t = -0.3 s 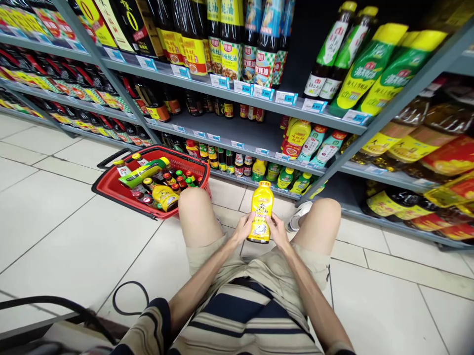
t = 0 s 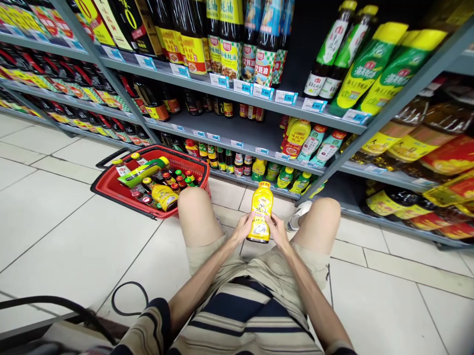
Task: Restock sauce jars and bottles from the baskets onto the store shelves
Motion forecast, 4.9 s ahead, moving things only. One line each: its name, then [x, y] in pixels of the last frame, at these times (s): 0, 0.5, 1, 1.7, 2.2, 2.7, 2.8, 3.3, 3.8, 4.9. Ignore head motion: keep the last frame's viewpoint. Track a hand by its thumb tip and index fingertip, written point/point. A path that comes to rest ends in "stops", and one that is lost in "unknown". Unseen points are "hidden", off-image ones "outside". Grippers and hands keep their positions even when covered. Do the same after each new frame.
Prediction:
left hand: [256, 212]/[260, 217] [255, 211]/[260, 218] [256, 212]/[261, 219] [254, 213]/[261, 218] [254, 213]/[261, 219] [255, 212]/[259, 215] [256, 212]/[259, 213] [256, 212]/[259, 210] stops

